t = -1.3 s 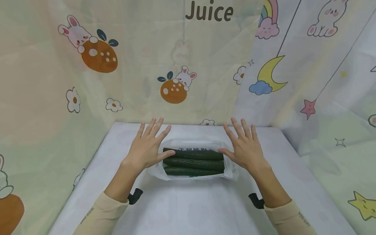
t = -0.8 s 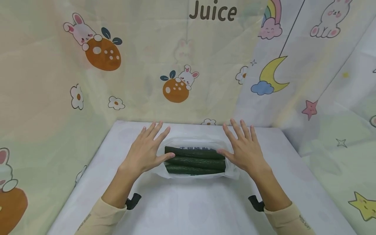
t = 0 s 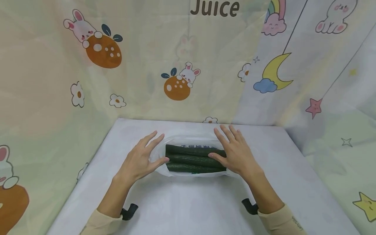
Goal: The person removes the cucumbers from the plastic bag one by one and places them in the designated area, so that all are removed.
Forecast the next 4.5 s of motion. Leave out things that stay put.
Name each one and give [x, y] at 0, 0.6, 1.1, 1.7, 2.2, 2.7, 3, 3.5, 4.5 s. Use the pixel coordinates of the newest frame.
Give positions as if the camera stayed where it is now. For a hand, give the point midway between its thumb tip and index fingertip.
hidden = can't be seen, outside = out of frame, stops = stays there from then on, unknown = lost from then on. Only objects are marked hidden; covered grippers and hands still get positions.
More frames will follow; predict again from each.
dark green cucumber: [196, 151] [196, 151] [196, 151] [196, 151] [196, 151] [196, 151] [196, 152] [197, 154] [201, 158]
left hand: [167, 148] [163, 152] [162, 155] [162, 158] [161, 158] [162, 161] stops
right hand: [214, 143] [205, 148] [198, 155] [198, 158] [199, 159] [200, 159] [200, 160] [199, 163] [204, 164]

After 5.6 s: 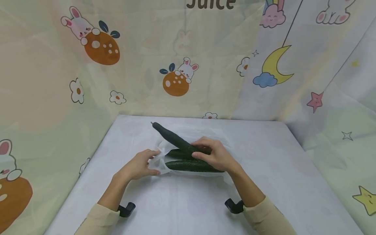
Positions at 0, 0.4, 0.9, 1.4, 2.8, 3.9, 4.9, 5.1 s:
dark green cucumber: [187, 146] [193, 137] [205, 132] [225, 131] [285, 152] [289, 156] [293, 161] [293, 161]
right hand: [193, 152] [198, 143] [208, 135] [228, 132] [287, 146] [295, 154] [282, 141] [278, 139]

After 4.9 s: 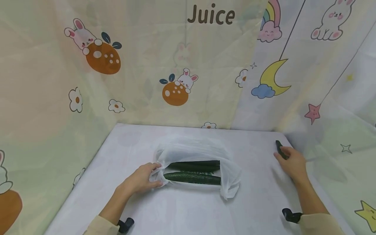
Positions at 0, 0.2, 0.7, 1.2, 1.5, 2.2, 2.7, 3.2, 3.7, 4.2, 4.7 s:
right hand: [281, 152] [277, 149] [267, 146] [260, 142] [254, 140] [235, 138] [218, 140] [202, 150] [192, 161] [190, 169] [189, 173]

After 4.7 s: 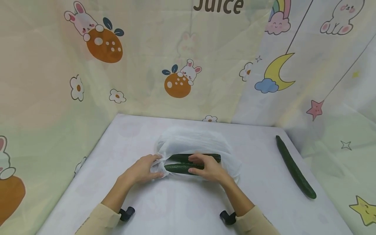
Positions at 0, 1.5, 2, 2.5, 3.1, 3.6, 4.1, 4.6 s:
dark green cucumber: [194, 169] [196, 169] [199, 165] [195, 162] [193, 161] [200, 157] [208, 154] [233, 151]
left hand: [162, 167] [162, 169] [162, 169] [162, 170] [162, 172] [162, 176] [163, 173] [163, 173]
right hand: [190, 165] [190, 170] [193, 167] [190, 163] [190, 157] [197, 153] [206, 148] [232, 142]

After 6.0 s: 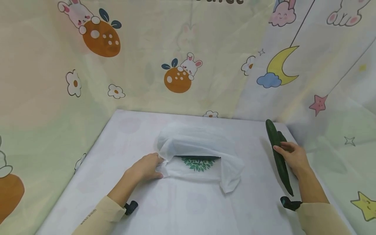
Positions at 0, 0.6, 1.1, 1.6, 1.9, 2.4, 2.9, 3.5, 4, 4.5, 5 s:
right hand: [281, 145] [281, 151] [280, 153] [278, 146] [272, 143] [255, 139] [230, 143] [205, 152] [189, 164] [187, 164] [192, 155]

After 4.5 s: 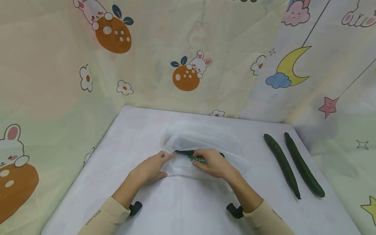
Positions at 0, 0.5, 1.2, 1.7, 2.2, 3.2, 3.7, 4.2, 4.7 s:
dark green cucumber: hidden [197, 149] [200, 147] [201, 148] [201, 149] [202, 150] [201, 155] [195, 152] [193, 141]
right hand: [194, 162] [199, 153] [201, 147] [200, 149] [201, 149] [206, 152] [206, 158] [200, 154] [201, 147]

